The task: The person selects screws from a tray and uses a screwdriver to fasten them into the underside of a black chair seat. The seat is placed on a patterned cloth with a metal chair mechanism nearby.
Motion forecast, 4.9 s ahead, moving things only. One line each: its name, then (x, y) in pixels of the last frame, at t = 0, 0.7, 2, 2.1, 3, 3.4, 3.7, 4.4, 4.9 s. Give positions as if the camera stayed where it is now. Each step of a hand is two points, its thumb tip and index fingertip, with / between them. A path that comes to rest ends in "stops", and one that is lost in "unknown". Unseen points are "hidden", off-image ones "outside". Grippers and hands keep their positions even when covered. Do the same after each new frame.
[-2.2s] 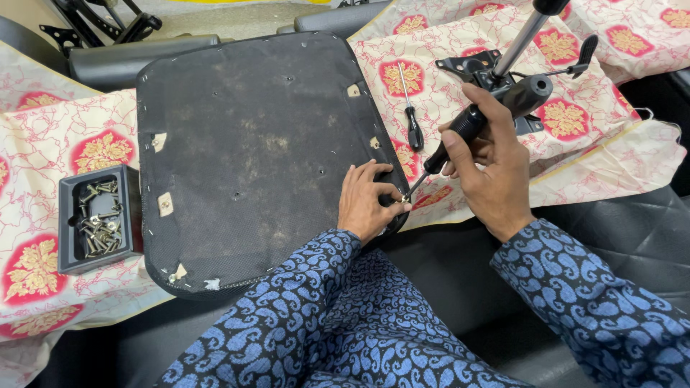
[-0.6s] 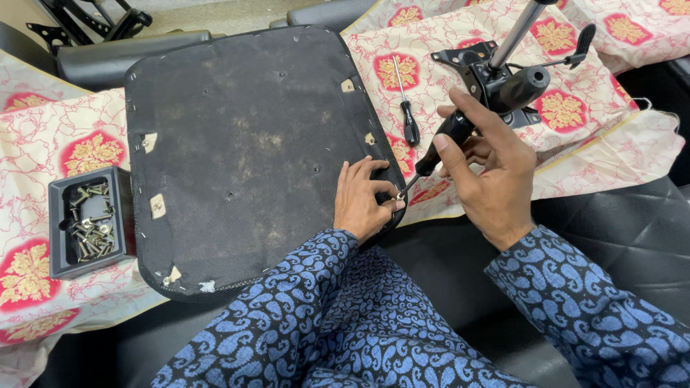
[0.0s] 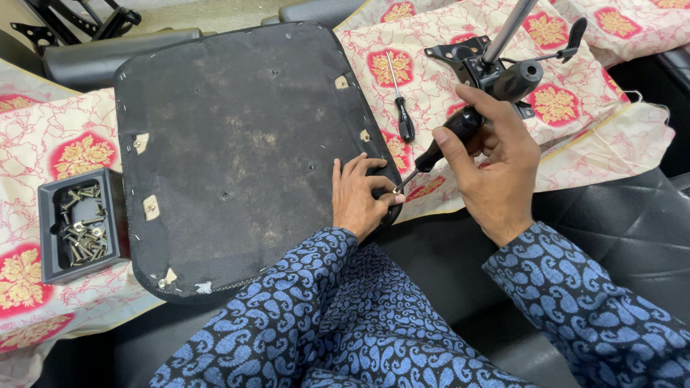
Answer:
short black-handled screwdriver: (433, 152) (437, 152) (443, 149) (442, 149) (436, 157) (447, 154) (443, 150) (439, 145) (468, 124)
right hand: (437, 134)/(460, 93) (429, 135)/(442, 101) (443, 125)/(459, 86) (450, 131)/(459, 87) (431, 135)/(438, 100) (431, 137)/(441, 101) (438, 145)/(447, 100) (445, 145)/(451, 93) (510, 111)/(519, 113)

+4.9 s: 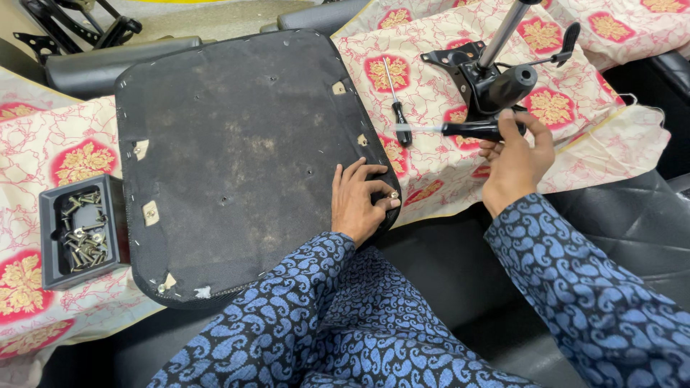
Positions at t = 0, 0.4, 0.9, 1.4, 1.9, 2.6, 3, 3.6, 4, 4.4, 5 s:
short black-handled screwdriver: (461, 129) (425, 106) (414, 111) stops
long screwdriver with ribbed black handle: (397, 103) (397, 103) (397, 103) (393, 96) (393, 90) (399, 107) (398, 108) (453, 127) (435, 137) (419, 144) (420, 138)
right hand: (506, 114)/(516, 115) (442, 122)/(447, 118) (401, 139)/(399, 120) (402, 127)/(400, 113) (451, 66)/(455, 57) (410, 76)/(448, 43) (405, 88)/(453, 28) (473, 88)/(539, 31) (454, 103)/(513, 44) (432, 111)/(486, 53) (440, 97)/(470, 54)

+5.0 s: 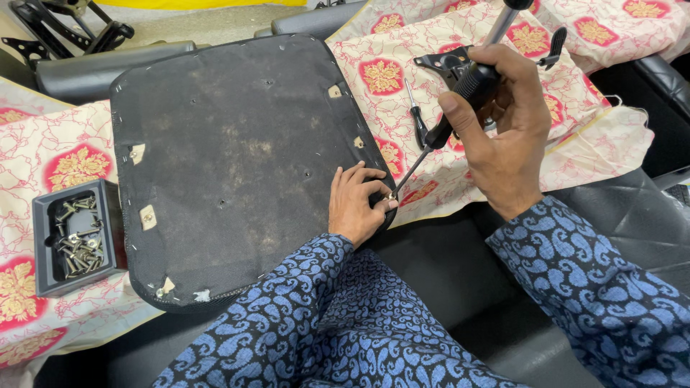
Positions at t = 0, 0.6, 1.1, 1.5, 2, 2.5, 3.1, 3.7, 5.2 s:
right hand: (445, 99)/(475, 57) (439, 103)/(465, 60) (439, 95)/(468, 57) (441, 91)/(465, 49) (449, 100)/(470, 52) (458, 97)/(471, 54) (450, 86)/(465, 55) (455, 91)/(473, 59) (473, 96)/(483, 50)

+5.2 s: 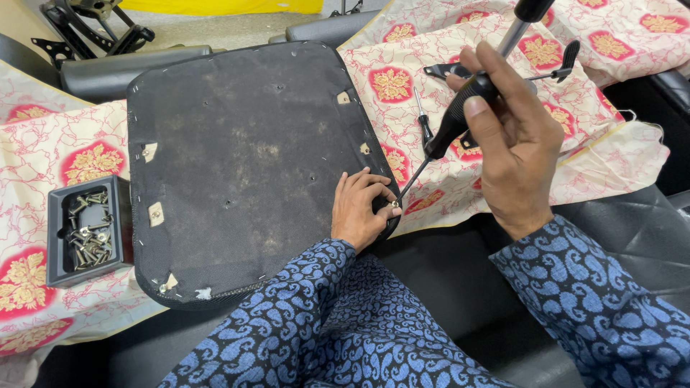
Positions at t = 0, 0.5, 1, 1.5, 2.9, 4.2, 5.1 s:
right hand: (475, 106)/(486, 59) (483, 109)/(486, 61) (473, 106)/(473, 70) (479, 105)/(479, 59) (466, 102)/(472, 76) (470, 105)/(469, 71) (472, 111)/(480, 65)

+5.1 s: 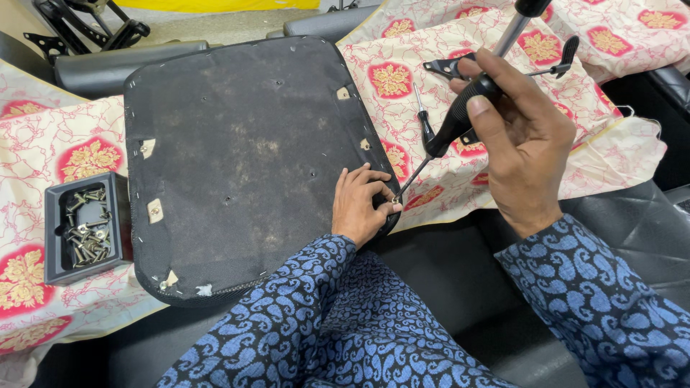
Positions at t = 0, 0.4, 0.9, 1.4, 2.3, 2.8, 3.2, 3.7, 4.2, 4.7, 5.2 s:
right hand: (477, 108)/(485, 62) (481, 105)/(481, 55) (456, 103)/(468, 75) (460, 101)/(470, 70) (471, 102)/(469, 67) (453, 99)/(464, 73) (473, 103)/(478, 60) (483, 101)/(472, 50) (467, 93)/(468, 66) (449, 102)/(462, 70) (459, 105)/(473, 51)

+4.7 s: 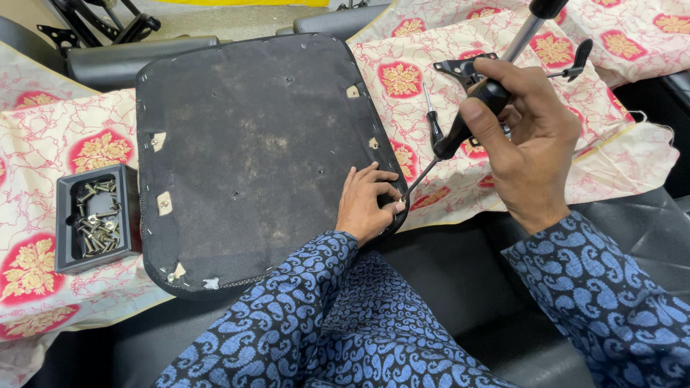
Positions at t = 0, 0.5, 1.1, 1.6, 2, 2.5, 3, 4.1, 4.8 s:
right hand: (465, 104)/(479, 72) (475, 107)/(493, 53) (473, 103)/(476, 66) (466, 96)/(476, 77) (475, 94)/(483, 64) (488, 104)/(494, 56) (500, 105)/(492, 58) (481, 97)/(481, 66) (496, 102)/(490, 57)

